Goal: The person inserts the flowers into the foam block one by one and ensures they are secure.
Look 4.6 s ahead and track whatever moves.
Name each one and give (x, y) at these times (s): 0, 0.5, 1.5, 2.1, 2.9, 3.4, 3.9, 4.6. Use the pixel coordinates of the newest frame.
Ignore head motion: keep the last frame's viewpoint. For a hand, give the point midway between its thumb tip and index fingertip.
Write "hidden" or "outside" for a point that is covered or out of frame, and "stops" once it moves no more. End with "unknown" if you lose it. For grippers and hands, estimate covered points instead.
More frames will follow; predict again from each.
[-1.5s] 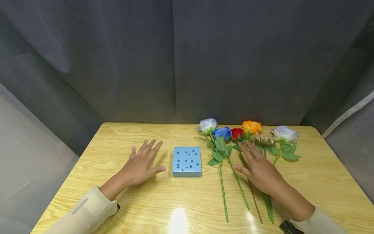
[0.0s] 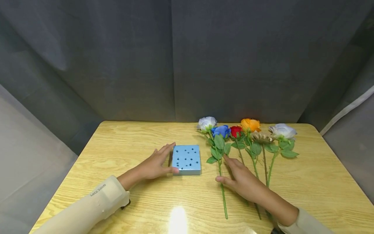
white rose with leafy stem: (216, 149) (216, 149) (215, 148) (215, 147) (213, 146) (212, 145) (211, 141) (215, 119)
right hand: (224, 163) (223, 166) (222, 171) (223, 169) (220, 171) (219, 170) (219, 172) (217, 166)

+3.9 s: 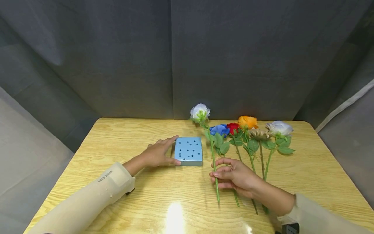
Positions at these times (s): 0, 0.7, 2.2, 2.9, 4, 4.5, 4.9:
white rose with leafy stem: (210, 138) (214, 116) (196, 80) (187, 84) (180, 93) stops
right hand: (218, 168) (215, 163) (192, 127) (186, 128) (184, 136) stops

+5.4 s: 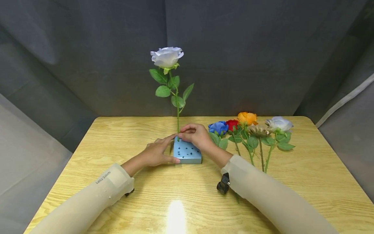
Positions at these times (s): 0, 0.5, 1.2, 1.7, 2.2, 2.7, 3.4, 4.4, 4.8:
right hand: (185, 133) (192, 135) (203, 140) (213, 143) (223, 147) (230, 149) (237, 155) (233, 165) (231, 167)

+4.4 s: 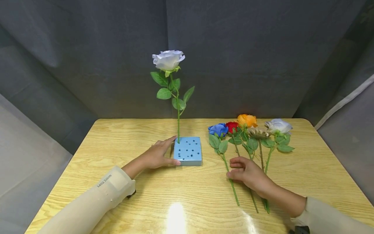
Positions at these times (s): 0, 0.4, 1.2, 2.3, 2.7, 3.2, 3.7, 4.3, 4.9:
blue rose with leafy stem: (223, 153) (223, 153) (222, 152) (222, 149) (223, 147) (220, 147) (217, 148) (219, 134) (219, 121)
right hand: (233, 166) (231, 168) (231, 170) (230, 165) (229, 161) (228, 161) (226, 163) (226, 157) (222, 146)

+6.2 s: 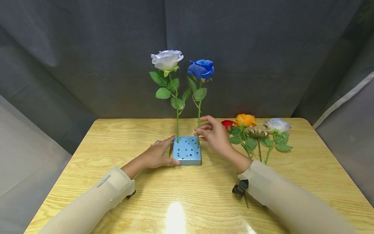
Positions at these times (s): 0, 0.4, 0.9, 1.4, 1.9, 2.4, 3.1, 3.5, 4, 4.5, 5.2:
blue rose with leafy stem: (200, 98) (195, 97) (191, 98) (190, 101) (189, 103) stops
right hand: (202, 125) (196, 123) (192, 122) (191, 125) (191, 129) (191, 131) (191, 135) (191, 136) (191, 136) (191, 136) (197, 137)

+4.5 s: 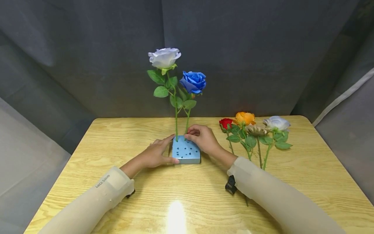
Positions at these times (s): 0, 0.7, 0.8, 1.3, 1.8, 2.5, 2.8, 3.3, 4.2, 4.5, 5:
right hand: (191, 135) (196, 136) (198, 136) (206, 137) (223, 140) (237, 150) (239, 155) (240, 162) (238, 166) (239, 164) (237, 161)

